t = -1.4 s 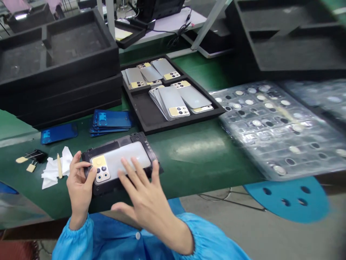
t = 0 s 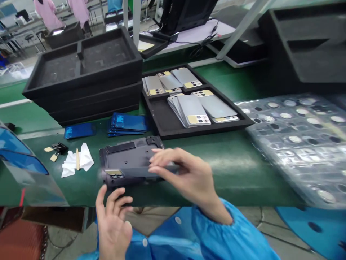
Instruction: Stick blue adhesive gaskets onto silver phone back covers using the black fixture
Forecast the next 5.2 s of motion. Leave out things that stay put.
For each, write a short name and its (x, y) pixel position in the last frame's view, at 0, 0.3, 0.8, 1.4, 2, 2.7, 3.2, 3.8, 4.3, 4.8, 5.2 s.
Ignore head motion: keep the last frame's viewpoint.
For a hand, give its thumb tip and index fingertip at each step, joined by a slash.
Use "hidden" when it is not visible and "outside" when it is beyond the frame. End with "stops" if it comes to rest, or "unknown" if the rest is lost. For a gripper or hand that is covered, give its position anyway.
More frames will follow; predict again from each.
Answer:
silver phone back cover with blue adhesive gasket: (138, 172) (110, 204) (120, 210) (123, 231) (106, 208) (89, 193) (66, 195) (94, 196) (99, 193) (97, 192) (104, 207)
left hand: (118, 219)/(104, 190) (78, 201)/(107, 180) (106, 183)/(121, 175) (107, 207)/(130, 209) (71, 189)/(107, 176) (35, 197)/(74, 168) (22, 208)/(57, 171) (64, 168)/(99, 165) (75, 162)/(106, 164) (69, 163)/(99, 161) (70, 233)/(88, 177)

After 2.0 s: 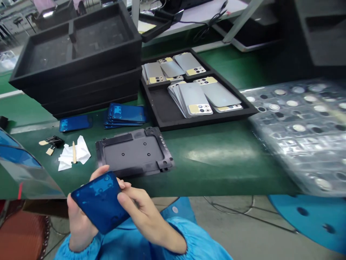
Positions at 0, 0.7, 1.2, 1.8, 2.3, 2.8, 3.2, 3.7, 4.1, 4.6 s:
silver phone back cover with blue adhesive gasket: (101, 201) (83, 187) (60, 190) (89, 190) (95, 187) (92, 186) (99, 202) (130, 160) (125, 115) (123, 114)
stack of phone back covers with blue gaskets: (126, 116) (126, 116) (126, 116) (126, 116) (126, 116) (126, 116) (126, 116) (126, 116) (126, 116) (117, 119)
left hand: (63, 184)/(102, 170) (26, 193)/(67, 163) (13, 205)/(49, 165) (56, 163)/(93, 158) (69, 156)/(102, 157) (63, 157)/(94, 154) (57, 233)/(81, 171) (74, 196)/(68, 175) (92, 182)/(85, 176) (91, 181)/(86, 174)
right hand: (116, 197)/(118, 214) (106, 234)/(106, 236) (111, 220)/(117, 240) (117, 213)/(120, 225) (118, 212)/(116, 230) (119, 208)/(116, 221) (110, 236)/(121, 213) (135, 178)/(138, 153) (133, 121)/(132, 112) (128, 128)/(118, 101)

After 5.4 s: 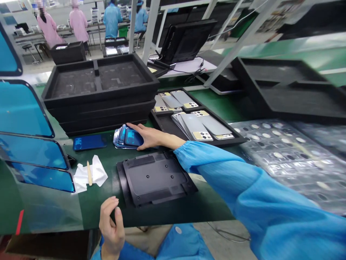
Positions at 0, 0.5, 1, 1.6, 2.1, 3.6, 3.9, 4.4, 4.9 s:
stack of phone back covers with blue gaskets: (129, 137) (142, 115) (322, 174) outside (316, 192) (327, 191) (325, 189) (314, 190) (317, 190)
left hand: (115, 208)/(119, 204) (113, 208)/(115, 204) outside/(285, 230) outside/(343, 146) (337, 229)/(301, 155) (321, 241)/(277, 160) (320, 234)/(276, 158) (319, 245)/(273, 162) (318, 235)/(279, 162)
right hand: (139, 148)/(126, 124) (143, 136)/(143, 102) (247, 200)/(280, 153) (248, 220)/(274, 167) (237, 207)/(236, 172) (283, 217)/(259, 173) (274, 215)/(257, 173) (257, 215)/(258, 175) (254, 213)/(255, 175)

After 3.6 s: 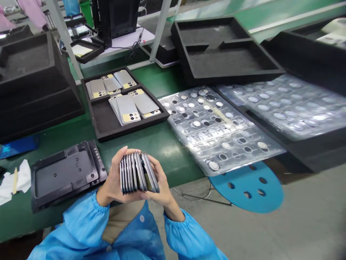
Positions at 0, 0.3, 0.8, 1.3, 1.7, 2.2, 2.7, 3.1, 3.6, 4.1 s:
left hand: (150, 211)/(123, 149) (148, 207)/(119, 148) (141, 217)/(121, 151) (145, 208)/(123, 151) (144, 201)/(124, 152) (144, 199)/(125, 152) (144, 202)/(122, 153) (145, 206)/(126, 155) (146, 204)/(128, 155) (142, 206)/(124, 152)
right hand: (140, 195)/(143, 156) (138, 193)/(144, 156) (132, 196)/(145, 158) (131, 194)/(144, 158) (133, 193)/(144, 158) (131, 194)/(144, 159) (132, 196)/(142, 159) (134, 197)/(140, 160) (141, 195)/(140, 158) (133, 189)/(143, 159)

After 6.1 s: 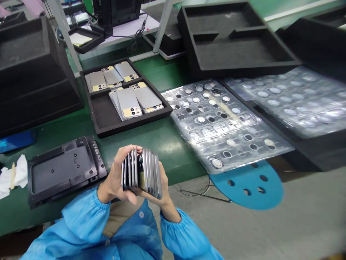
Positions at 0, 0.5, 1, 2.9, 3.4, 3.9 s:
stack of phone back covers with blue gaskets: (141, 173) (141, 173) (142, 172) (109, 253) (119, 204) (138, 177)
right hand: (126, 190)/(144, 158) (126, 189)/(143, 158) (128, 190)/(144, 158) outside/(99, 256) outside/(157, 171) (128, 193)/(128, 148)

